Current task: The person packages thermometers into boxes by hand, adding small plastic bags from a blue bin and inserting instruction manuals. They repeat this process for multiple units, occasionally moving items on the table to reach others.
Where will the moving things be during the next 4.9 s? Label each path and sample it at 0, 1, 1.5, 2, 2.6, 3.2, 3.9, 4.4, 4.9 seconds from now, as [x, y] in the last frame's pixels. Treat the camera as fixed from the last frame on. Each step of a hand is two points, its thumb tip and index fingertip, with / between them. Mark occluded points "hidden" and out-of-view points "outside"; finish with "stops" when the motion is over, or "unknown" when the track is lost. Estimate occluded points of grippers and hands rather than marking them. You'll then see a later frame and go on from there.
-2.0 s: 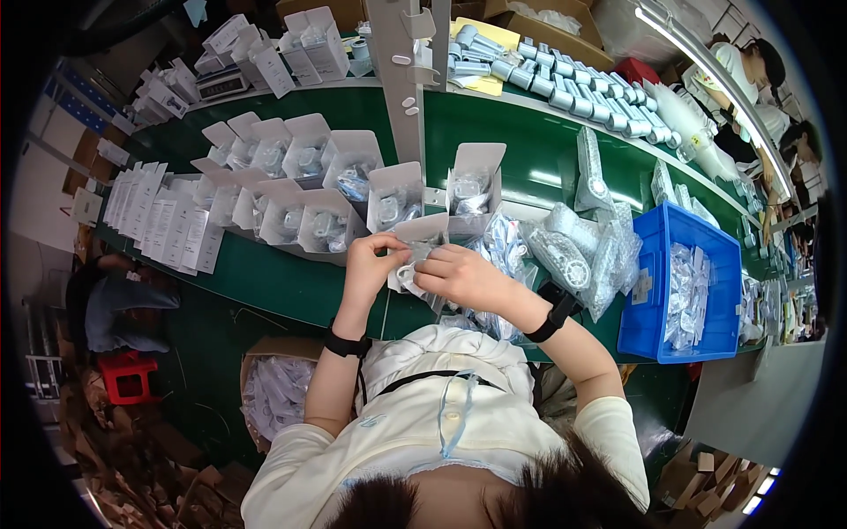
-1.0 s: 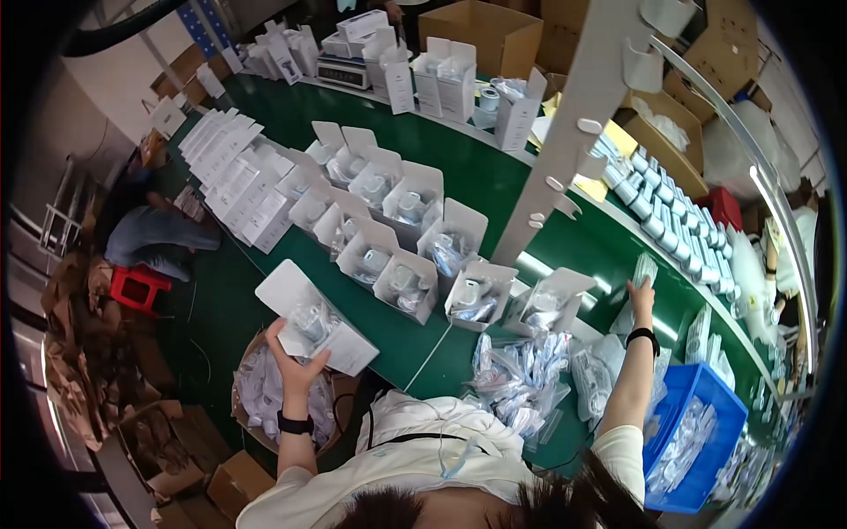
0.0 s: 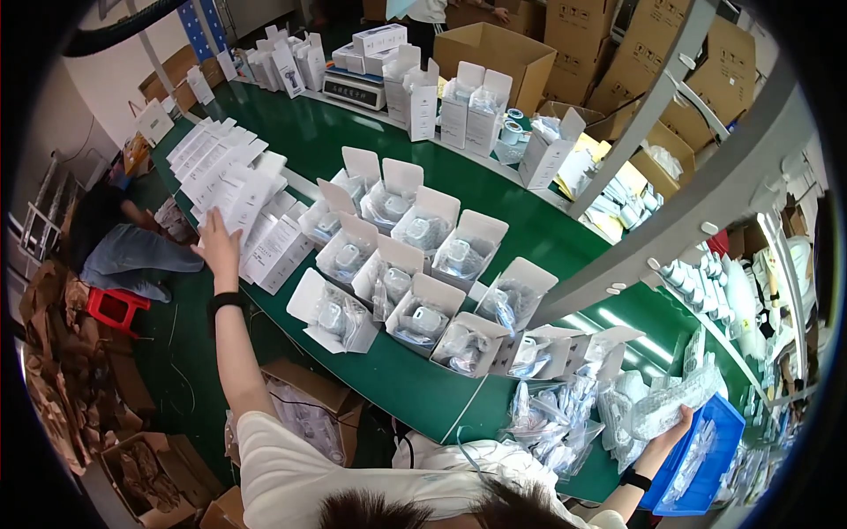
white carton: [242, 201] [564, 407] [550, 405] [538, 404] [504, 382] [497, 395] [493, 399] [492, 395] [453, 403]
bubble-wrapped device: [672, 401] [612, 444] [632, 427] [599, 435] [576, 422] [515, 414] [500, 410] [496, 403] [456, 408]
small plastic accessory bag: hidden hidden hidden hidden hidden [559, 426] [557, 429] [486, 422] [458, 424]
left hand: [238, 235]/[213, 208] [539, 451]/[560, 406] [528, 444]/[553, 410] [524, 449]/[537, 406] [524, 426]/[499, 406] [501, 429]/[483, 403] [482, 403]/[480, 395] [481, 399]/[477, 394] [432, 405]/[428, 402]
right hand: [683, 409]/[681, 389] [630, 442]/[632, 403] [674, 404]/[669, 383] [633, 413]/[633, 392] [570, 409]/[612, 399] [537, 449]/[557, 431] [575, 407]/[578, 405] [500, 433]/[505, 426] [514, 448]/[517, 437]

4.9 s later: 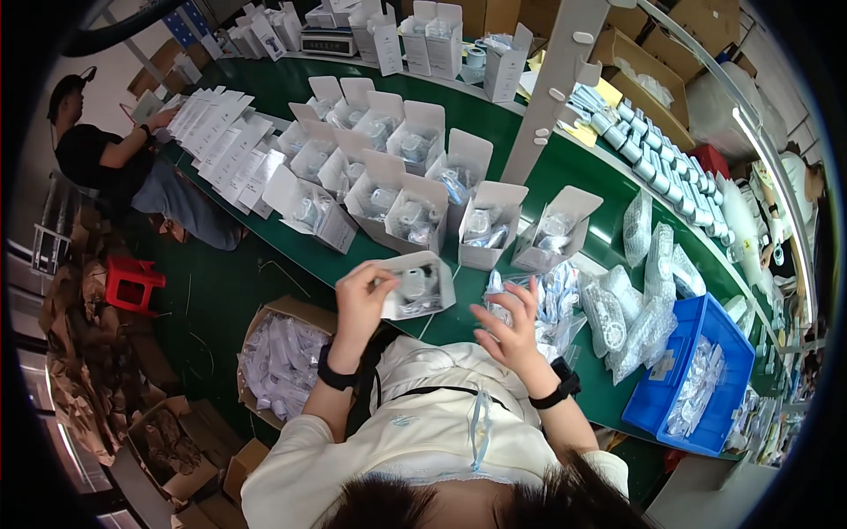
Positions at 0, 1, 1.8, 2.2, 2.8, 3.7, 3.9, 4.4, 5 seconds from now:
white carton: [418, 286] [333, 251] stops
white carton: hidden [272, 181] [540, 322] [550, 328] [528, 346] [502, 308] [499, 312] [502, 305] [508, 281]
bubble-wrapped device: [414, 282] [324, 247] stops
bubble-wrapped device: hidden hidden hidden hidden hidden [583, 182] [577, 178] [620, 241] [607, 241]
small plastic accessory bag: [421, 303] [329, 266] [329, 266] [329, 266] [329, 266] hidden hidden hidden hidden
left hand: [394, 282]/[389, 278] [282, 199]/[270, 168] [498, 366]/[503, 318] [505, 370]/[519, 325] [508, 377]/[529, 335] [482, 345]/[503, 305] [484, 344]/[504, 309] [485, 339]/[506, 301] [497, 320]/[492, 280]
right hand: [479, 328]/[480, 314] [538, 301]/[534, 294] [517, 352]/[529, 302] [540, 314]/[539, 289] [533, 332]/[544, 278] [593, 212]/[603, 195] [557, 204]/[563, 181] [606, 271]/[609, 255] [602, 235]/[622, 220]

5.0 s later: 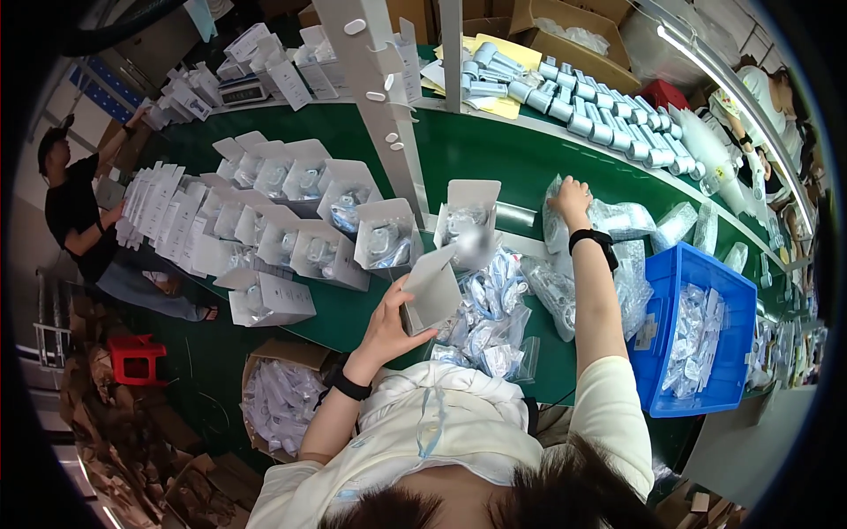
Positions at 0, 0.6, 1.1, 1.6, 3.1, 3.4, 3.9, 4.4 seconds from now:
white carton: [431, 291] [431, 285] [419, 281] [384, 280] [356, 319] [356, 318] [349, 318] [346, 313]
bubble-wrapped device: [556, 212] [519, 196] [444, 276] [404, 287] [358, 321] [360, 320] [349, 320] [348, 314]
bubble-wrapped device: hidden hidden hidden hidden [561, 198] [550, 200] [598, 307] [598, 307]
bubble-wrapped device: hidden hidden hidden hidden [631, 207] [631, 207] [617, 209] [637, 272]
left hand: [433, 331]/[410, 296] [438, 328]/[403, 297] [441, 315]/[401, 295] [415, 323]/[369, 307] [373, 344]/[335, 316] [377, 344]/[338, 316] [370, 341]/[327, 314] [367, 334]/[326, 307]
right hand: [549, 207]/[568, 185] [523, 211]/[525, 176] [460, 257]/[510, 234] [419, 290]/[452, 271] [553, 285]/[565, 249] [549, 214]/[544, 185] [592, 207]/[619, 192] [628, 299]/[629, 273]

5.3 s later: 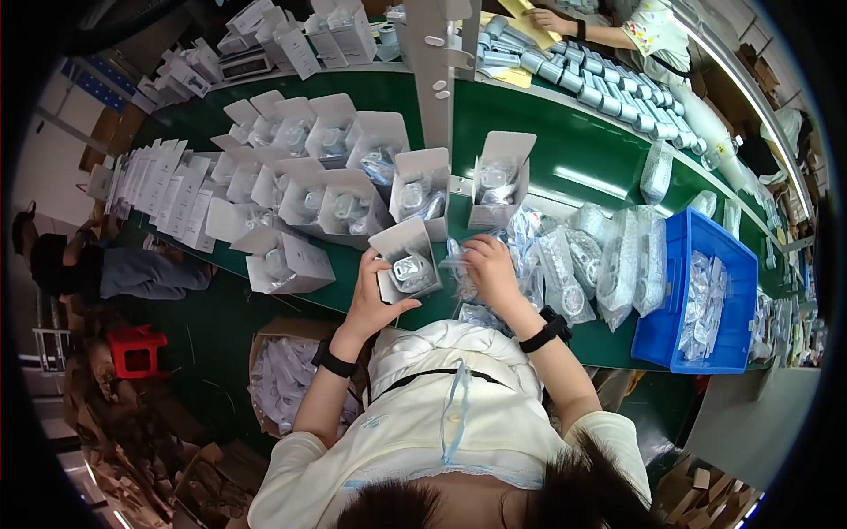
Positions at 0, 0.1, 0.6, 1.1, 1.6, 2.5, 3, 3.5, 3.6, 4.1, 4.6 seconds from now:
white carton: [287, 263] [287, 263] [287, 263] [287, 263] [290, 268] [235, 239] [224, 238] stops
white carton: [406, 262] [404, 262] [400, 255] [391, 267] [363, 264] [272, 258] [262, 254] stops
white carton: [421, 190] [421, 190] [421, 190] [421, 190] [421, 190] [421, 190] [421, 190] [420, 193] [425, 199] [314, 270] [310, 265]
white carton: [500, 181] [500, 181] [500, 181] [500, 181] [500, 181] [500, 181] [500, 181] [552, 202] [557, 211] [411, 197] [395, 213]
bubble-wrapped device: [277, 263] [277, 263] [277, 263] [277, 263] [292, 266] [251, 244] hidden hidden hidden hidden hidden
bubble-wrapped device: [409, 271] [407, 273] [395, 270] [384, 267] [362, 261] [271, 254] [257, 251] stops
small plastic accessory bag: [461, 268] [467, 268] [384, 287] [397, 292] [362, 288] [268, 278] [255, 273] stops
left hand: [414, 299]/[387, 264] [409, 293]/[390, 263] [392, 264]/[387, 258] [387, 270]/[382, 265] [323, 292]/[306, 281] [269, 264]/[269, 261] [310, 319]/[302, 314] [433, 237]/[437, 223] [434, 243]/[437, 237] [318, 307]/[321, 300] [266, 309]/[252, 304]
right hand: [469, 263]/[468, 251] [476, 259]/[476, 247] [409, 300]/[401, 284] [437, 288]/[442, 244] [403, 304]/[410, 250] [312, 289]/[317, 244] [520, 203]/[555, 170] [525, 238]/[545, 213] [529, 245]/[549, 225] [406, 242]/[445, 192] [396, 253]/[424, 199]

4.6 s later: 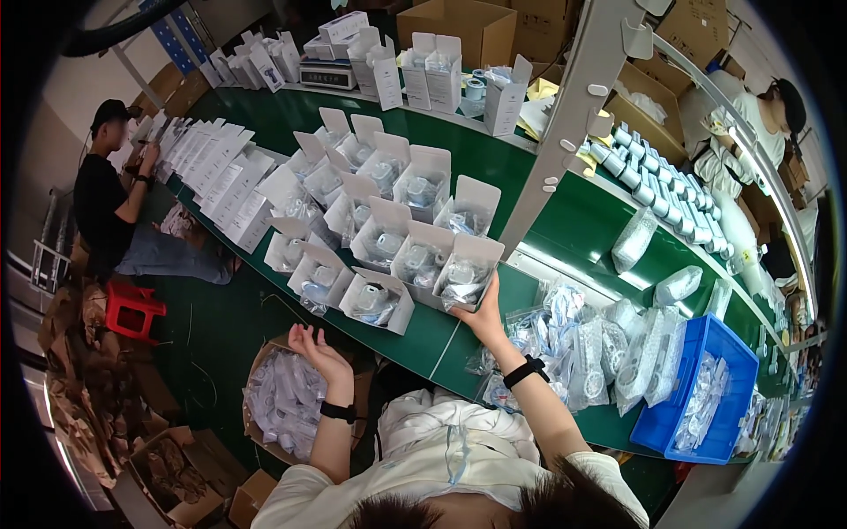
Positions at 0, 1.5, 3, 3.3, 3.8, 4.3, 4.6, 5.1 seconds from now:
bubble-wrapped device: hidden hidden [562, 345] [538, 324] [510, 317] hidden hidden hidden
left hand: [309, 329]/[293, 319] [371, 378]/[376, 370] [238, 201]/[225, 184] [222, 251]/[216, 245] [230, 381]/[225, 376] [163, 215]/[163, 215] [169, 153]/[173, 157] [183, 152]/[193, 151]
right hand: [450, 309]/[489, 266] [616, 290]/[635, 277] [585, 332]/[598, 312] [559, 308]/[593, 290] [556, 280]/[578, 268] [224, 259]/[235, 233] [229, 201]/[255, 199] [249, 181]/[272, 174]

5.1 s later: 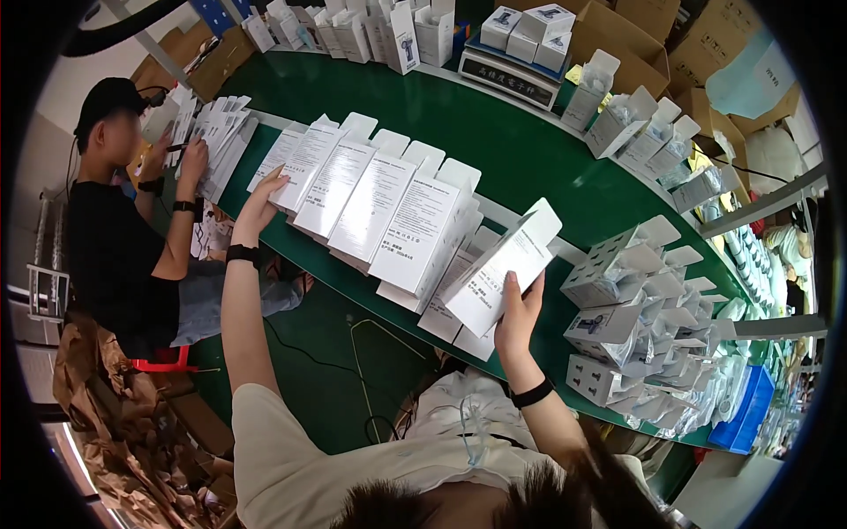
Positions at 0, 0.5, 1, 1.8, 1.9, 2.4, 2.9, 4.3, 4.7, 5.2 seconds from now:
bubble-wrapped device: hidden hidden hidden hidden hidden hidden hidden [715, 391] [670, 404] [681, 404]
bunch of empty white cartons: [404, 222] [402, 219] [611, 383] [735, 447] [751, 434] [747, 410] [754, 405] stops
white carton: [303, 165] [292, 156] [404, 293] [747, 418] [763, 413] [771, 389] [744, 388] [669, 391] [670, 400] [680, 401]
left hand: [284, 172]/[293, 166] [267, 177]/[273, 166] [386, 458]/[352, 379] [739, 438]/[744, 407] [754, 432]/[760, 403] [762, 404]/[765, 382] [736, 419]/[753, 387] [669, 400]/[675, 399] [663, 418]/[667, 411] [674, 416]/[677, 410]
right hand: [506, 273]/[527, 255] [476, 248]/[512, 223] [681, 436]/[718, 385] [740, 467]/[741, 459] [752, 453]/[752, 447] [759, 422]/[763, 421] [730, 411]/[744, 377] [706, 400]/[726, 391] [701, 361]/[712, 347] [713, 366]/[720, 354]

